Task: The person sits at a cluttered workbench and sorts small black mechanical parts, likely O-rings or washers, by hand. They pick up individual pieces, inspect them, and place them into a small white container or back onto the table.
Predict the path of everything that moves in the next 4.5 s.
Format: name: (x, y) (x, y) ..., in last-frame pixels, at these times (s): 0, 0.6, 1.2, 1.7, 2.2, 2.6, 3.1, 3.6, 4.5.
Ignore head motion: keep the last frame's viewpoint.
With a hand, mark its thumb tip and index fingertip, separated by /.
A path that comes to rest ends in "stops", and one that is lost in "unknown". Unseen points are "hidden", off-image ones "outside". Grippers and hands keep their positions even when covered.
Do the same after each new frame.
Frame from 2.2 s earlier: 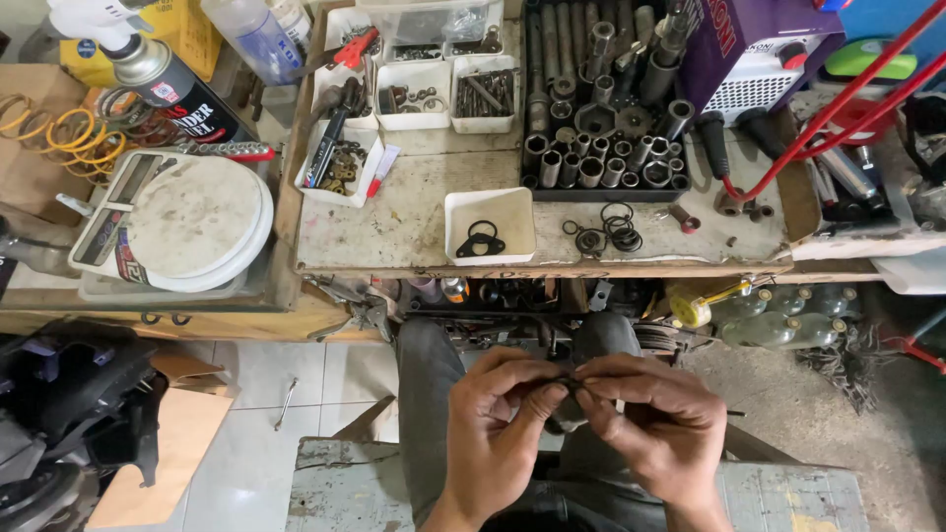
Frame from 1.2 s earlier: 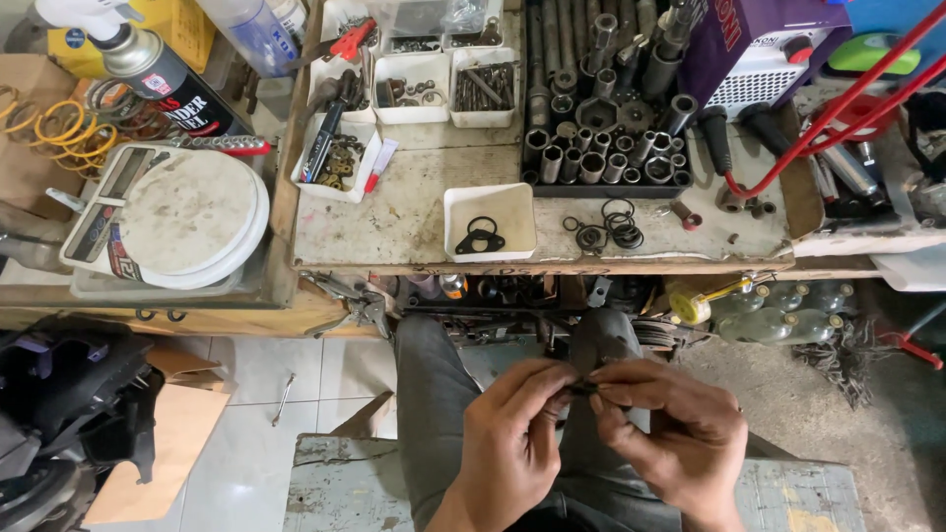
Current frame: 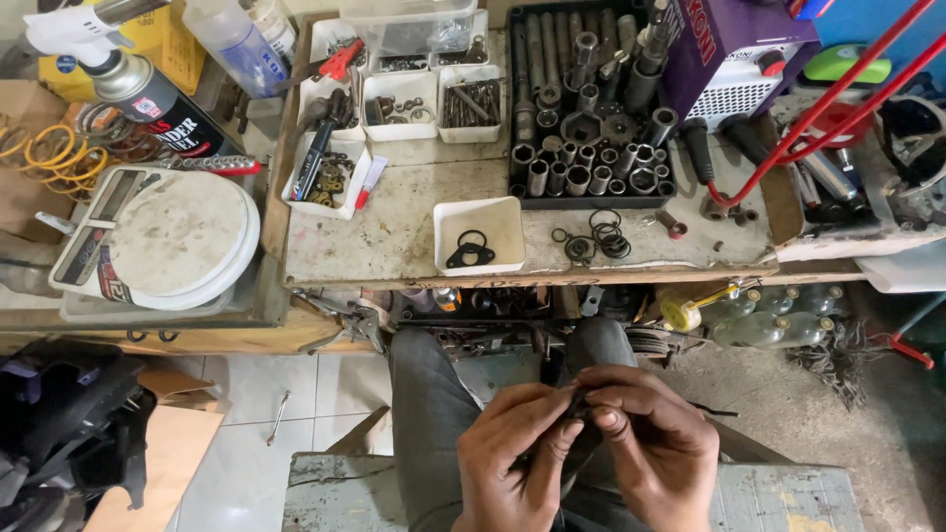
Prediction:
thick black rubber seal ring: (578, 405) (579, 411) (598, 432) (590, 426) (582, 421) (571, 419) (576, 359) (559, 345) (576, 365)
thin black pick tool: (705, 409) (729, 413) (732, 411) (719, 406) (713, 405) (714, 405) (709, 411) (696, 401) (694, 397)
dark gray cloth scrap: (582, 436) (589, 431) (569, 385) (574, 411) (579, 439) (569, 439) (568, 396) (558, 400) (582, 387)
left hand: (579, 425)/(576, 395) (570, 428)/(557, 365) (591, 454)/(603, 422) (567, 430)/(568, 364) (576, 443)/(553, 372) (551, 430)/(540, 379) (566, 374)/(562, 358) (547, 360)/(547, 342) (566, 385)/(579, 373)
right hand: (590, 412)/(588, 407) (589, 404)/(604, 398) (608, 408)/(589, 406) (578, 447)/(564, 423) (598, 423)/(577, 408) (581, 429)/(563, 411) (594, 353)/(586, 351) (579, 358)/(568, 345) (601, 347)/(581, 351)

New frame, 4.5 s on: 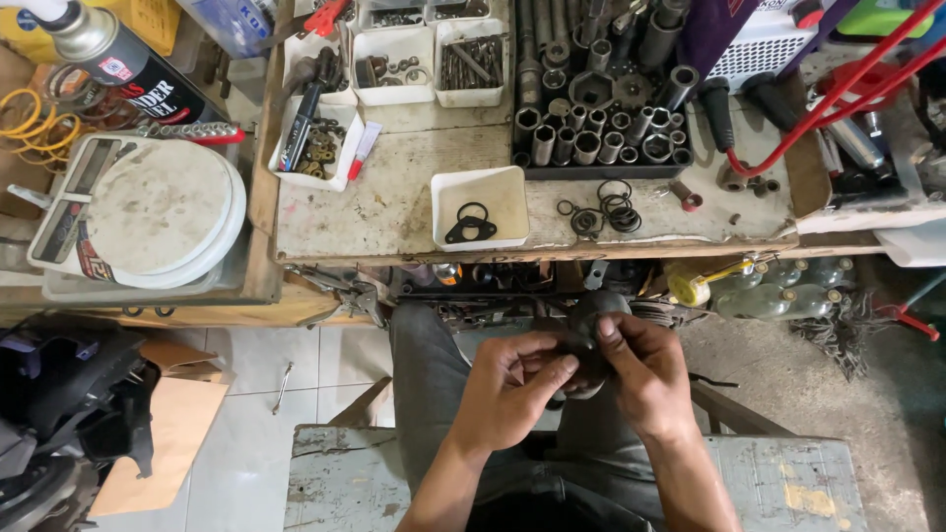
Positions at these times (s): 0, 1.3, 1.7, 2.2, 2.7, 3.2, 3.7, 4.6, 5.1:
thick black rubber seal ring: (579, 347) (571, 354) (575, 358) (568, 364) (559, 357) (554, 352) (564, 363) (581, 368) (580, 364)
dark gray cloth scrap: (585, 369) (582, 331) (577, 394) (545, 346) (567, 384) (559, 396) (580, 354) (588, 356) (586, 394)
left hand: (570, 370)/(583, 356) (563, 359)/(568, 350) (580, 367)/(579, 358) (558, 370)/(557, 372) (547, 362)/(547, 359) (549, 356)/(552, 344) (563, 364)/(564, 355) (578, 377)/(579, 368) (572, 379)/(572, 361)
right hand: (606, 328)/(585, 332) (592, 368)/(585, 346) (589, 375)/(581, 360) (589, 380)/(582, 358) (586, 380)/(578, 355) (581, 388)/(574, 367) (586, 391)/(587, 375) (596, 393)/(598, 376) (609, 379)/(602, 361)

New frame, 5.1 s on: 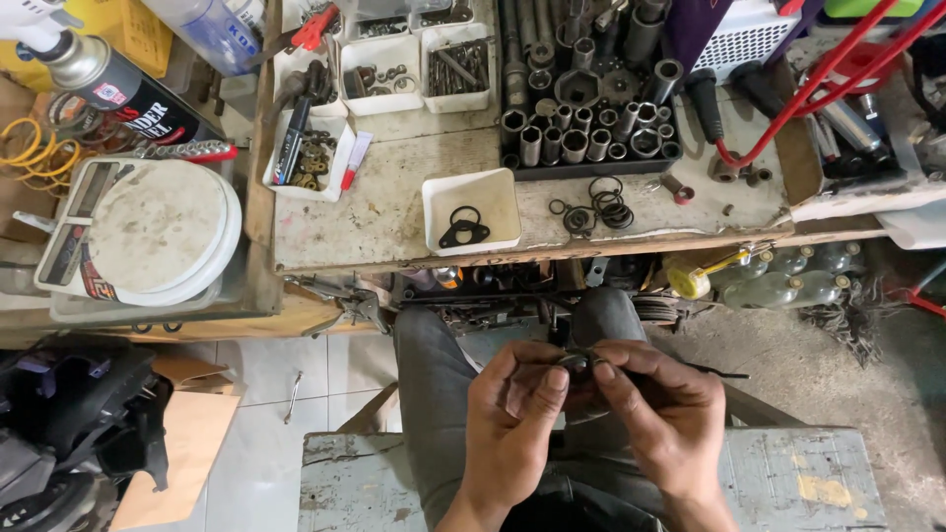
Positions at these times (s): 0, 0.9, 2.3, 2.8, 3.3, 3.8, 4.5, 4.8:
thick black rubber seal ring: (573, 364) (579, 383) (583, 367) (594, 366) (590, 365) (582, 362) (587, 376) (589, 379)
thin black pick tool: (712, 372) (714, 372) (742, 369) (746, 370) (735, 370) stops
dark gray cloth scrap: (582, 393) (579, 364) (589, 403) (600, 383) (591, 346) (593, 385) (587, 344) (572, 352)
left hand: (565, 379)/(565, 362) (576, 393)/(583, 376) (581, 378)/(589, 368) (595, 378)/(591, 353) (577, 373)/(581, 353) (580, 375)/(563, 357) (577, 378)/(581, 354) (579, 381)/(578, 354)
right hand: (604, 378)/(596, 360) (600, 398)/(598, 377) (608, 397)/(608, 368) (613, 384)/(608, 364) (604, 384)/(605, 365) (603, 387)/(606, 370) (598, 407)/(600, 388) (600, 412)/(614, 407)

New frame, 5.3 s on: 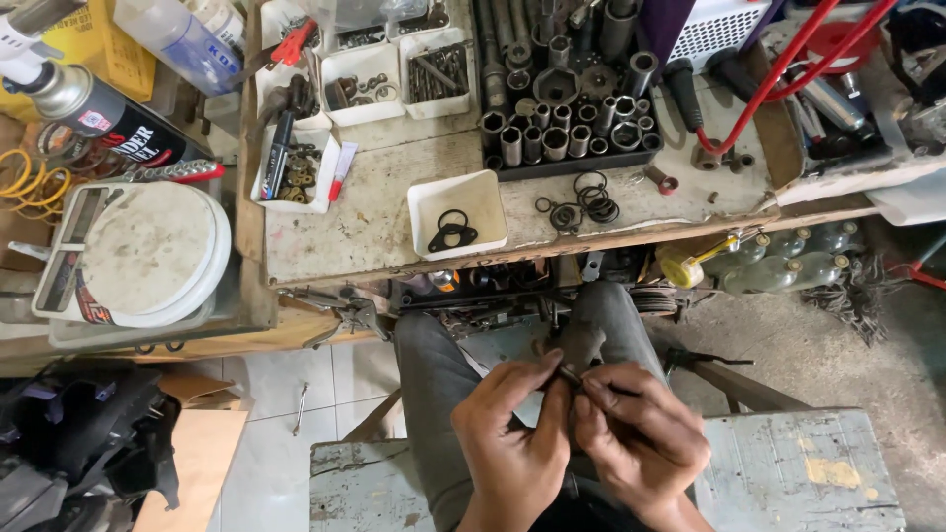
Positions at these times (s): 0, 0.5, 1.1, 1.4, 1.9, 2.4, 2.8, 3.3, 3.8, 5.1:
thick black rubber seal ring: (569, 377) (569, 385) (562, 378) (561, 367) (555, 362) (550, 370) (545, 363) (540, 364) (557, 376) (442, 195)
thin black pick tool: (715, 359) (713, 359) (706, 359) (702, 358) (694, 358) (697, 357) (697, 362) (694, 362) (707, 368) (750, 366)
dark gray cloth scrap: (579, 347) (566, 355) (551, 352) (561, 351) (558, 374) (544, 352) (560, 374) (552, 381) hidden (619, 389)
left hand: (563, 386)/(559, 359) (565, 392)/(568, 379) (560, 389)/(563, 378) (554, 378)/(548, 360) (549, 380)/(543, 349) (540, 379)/(541, 376) (535, 366)/(538, 350) (524, 376)/(546, 343) (569, 406)/(574, 375) (548, 251)/(529, 227)
right hand: (579, 407)/(587, 395) (578, 420)/(587, 405) (572, 412)/(578, 394) (577, 395)/(579, 380) (567, 391)/(571, 368) (562, 401)/(566, 384) (581, 384)/(580, 363) (552, 375)/(554, 359) (561, 388)/(561, 374) (632, 368)/(631, 358)

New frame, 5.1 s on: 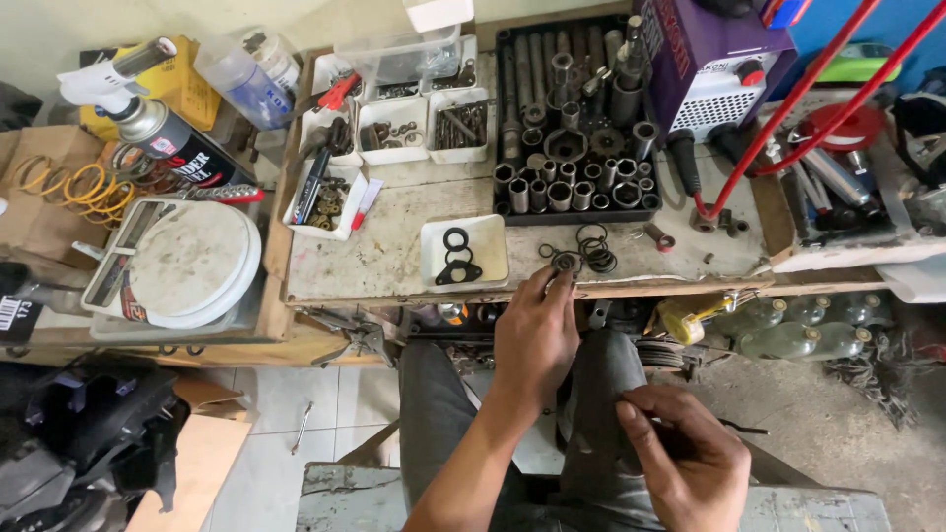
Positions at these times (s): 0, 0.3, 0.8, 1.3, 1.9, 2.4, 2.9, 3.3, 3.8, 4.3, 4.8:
small black rubber seal: (566, 263) (569, 262) (570, 259) (575, 258) (575, 246) (591, 376) (570, 423) (584, 425) (582, 424) (578, 424) (576, 418)
thin black pick tool: (736, 427) (730, 430) (731, 422) (739, 417) (750, 424) (739, 429) (725, 435) (741, 449) (719, 435) (718, 432) (714, 429)
dark gray cloth scrap: (609, 436) (609, 443) (601, 434) (597, 424) (608, 435) (635, 397) (592, 460) (601, 435) (599, 423) (588, 398) (590, 442)
left hand: (554, 298)/(538, 274) (567, 279)/(557, 267) (572, 276)/(575, 276) (574, 276)/(573, 266) (574, 261)/(575, 259) (582, 365)/(596, 361) (572, 430)/(572, 420) (572, 427)/(575, 414) (581, 434)/(581, 425) (572, 429)/(575, 422) (573, 430)/(576, 413)
right hand: (623, 417)/(623, 407) (624, 418)/(624, 408) (626, 418)/(629, 408) (628, 412)/(628, 402) (634, 413)/(633, 406) (663, 387)/(677, 368) (588, 426)/(588, 420) (617, 429)/(605, 412) (613, 423)/(605, 408) (602, 431)/(607, 410) (584, 438)/(591, 413)

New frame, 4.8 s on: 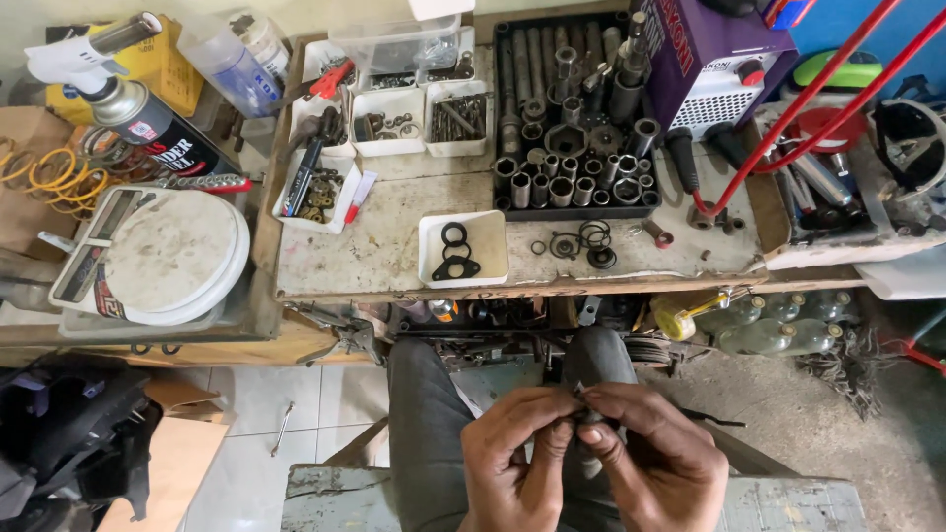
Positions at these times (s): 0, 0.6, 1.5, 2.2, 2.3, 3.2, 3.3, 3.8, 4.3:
small black rubber seal: (582, 412) (595, 430) (574, 430) (580, 427) (578, 423) (569, 421) (573, 416) (574, 414) (581, 423)
thin black pick tool: (711, 420) (710, 422) (689, 418) (690, 419) (692, 421) (698, 422) stops
dark gray cloth scrap: (588, 436) (584, 404) (583, 474) (597, 386) (577, 413) (575, 464) (583, 463) (586, 390) (586, 457)
left hand: (574, 424)/(577, 408) (589, 450)/(580, 430) (566, 442)/(551, 431) (568, 438)/(566, 418) (564, 433)/(558, 409) (564, 433)/(569, 402) (562, 435)/(579, 405) (570, 438)/(571, 396) (582, 445)/(583, 417)
right hand: (583, 432)/(589, 407) (600, 451)/(595, 429) (583, 453)/(575, 434) (589, 450)/(593, 435) (590, 444)/(593, 427) (581, 439)/(581, 425) (588, 430)/(593, 414) (593, 435)/(587, 428) (595, 430)/(596, 424)

